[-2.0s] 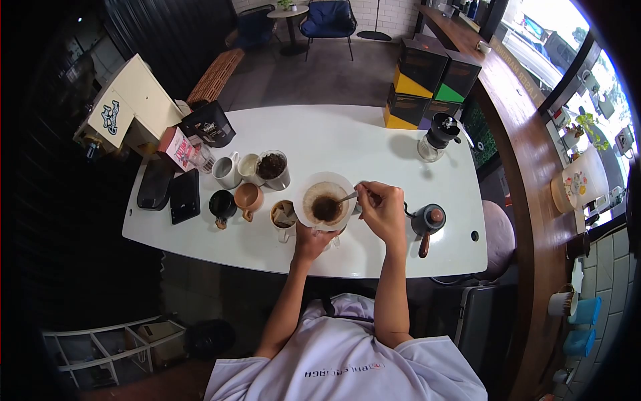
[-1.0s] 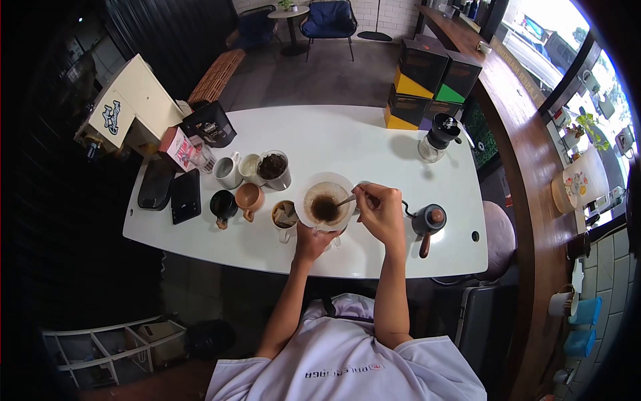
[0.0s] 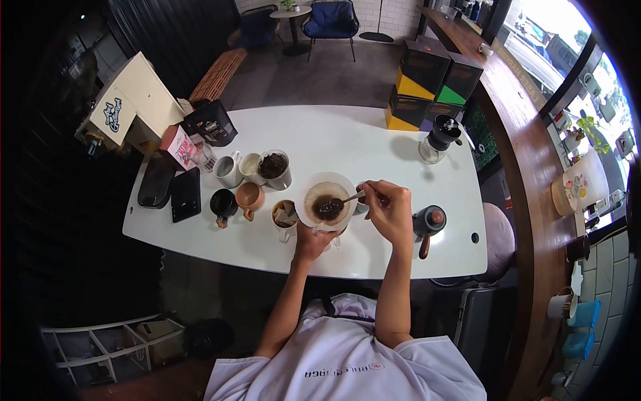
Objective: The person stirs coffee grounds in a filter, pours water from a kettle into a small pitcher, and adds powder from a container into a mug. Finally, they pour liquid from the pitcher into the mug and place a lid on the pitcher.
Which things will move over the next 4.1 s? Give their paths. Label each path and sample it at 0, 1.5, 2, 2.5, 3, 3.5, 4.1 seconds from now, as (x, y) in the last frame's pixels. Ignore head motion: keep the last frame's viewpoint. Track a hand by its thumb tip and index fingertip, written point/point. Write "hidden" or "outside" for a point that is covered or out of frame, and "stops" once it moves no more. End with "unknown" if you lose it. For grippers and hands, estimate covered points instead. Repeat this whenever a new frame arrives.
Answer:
right hand: (366, 187)/(362, 187) (361, 203)/(350, 199) (355, 201)/(351, 193) (348, 196)/(344, 192) (357, 188)/(352, 184) (360, 190)/(357, 194) (363, 192)/(358, 189)

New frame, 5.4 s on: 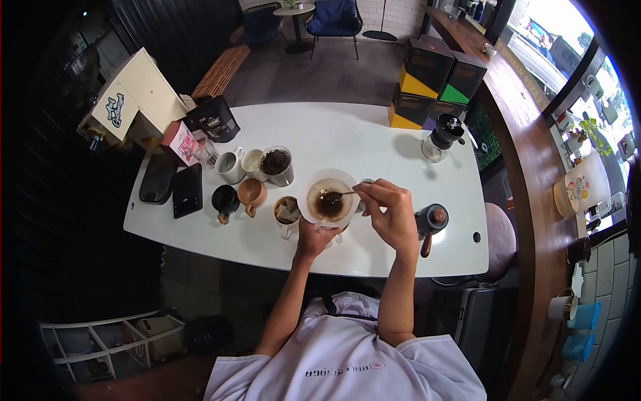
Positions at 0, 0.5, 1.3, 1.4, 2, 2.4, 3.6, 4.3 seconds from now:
right hand: (359, 198)/(353, 189) (355, 193)/(351, 188) (356, 195)/(355, 192) (358, 190)/(358, 190) (363, 191)/(361, 193) (369, 182)/(362, 187) (350, 194)/(346, 191) (349, 195)/(348, 190)

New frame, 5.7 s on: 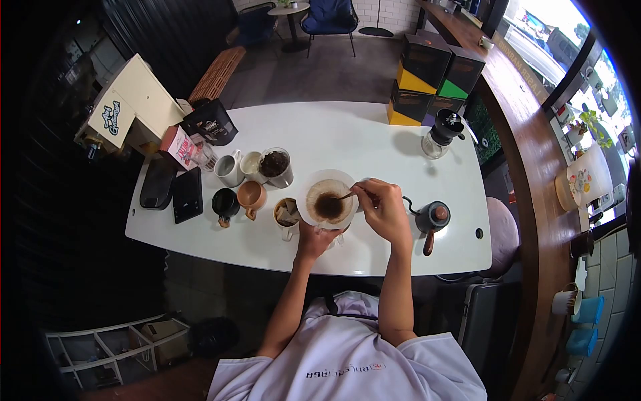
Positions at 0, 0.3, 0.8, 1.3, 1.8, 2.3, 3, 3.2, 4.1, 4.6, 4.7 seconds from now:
right hand: (356, 189)/(354, 188) (357, 186)/(355, 184) (360, 185)/(360, 186) (366, 182)/(362, 191) (369, 183)/(362, 186) (357, 189)/(353, 187) (359, 191)/(357, 191) (365, 187)/(360, 194) (358, 187)/(356, 188) (376, 198)/(382, 177) (400, 200)/(409, 179)

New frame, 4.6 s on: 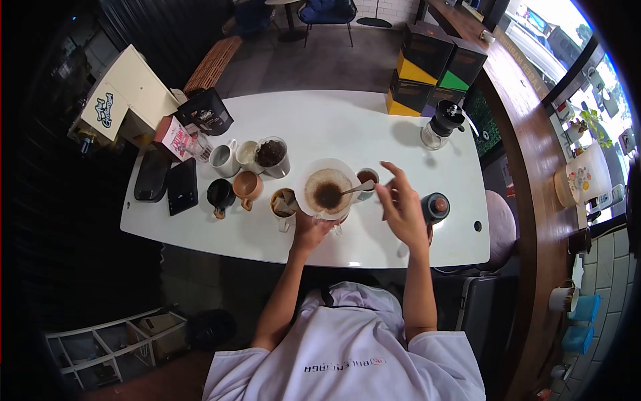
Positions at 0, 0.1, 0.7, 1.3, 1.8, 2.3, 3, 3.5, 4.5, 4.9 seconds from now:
black gooseneck kettle: (435, 208) (435, 208) (433, 209) (433, 175) (396, 135) (390, 126) (346, 112) (326, 128) (379, 129) (375, 119)
right hand: (376, 188)/(381, 167) (400, 191)/(409, 169) (422, 227)/(446, 198) (436, 202)/(449, 161) (418, 167)/(396, 122) (420, 159)/(383, 116) (386, 141)/(343, 106) (371, 158)/(326, 124) (422, 164)/(373, 131) (415, 150)/(369, 119)

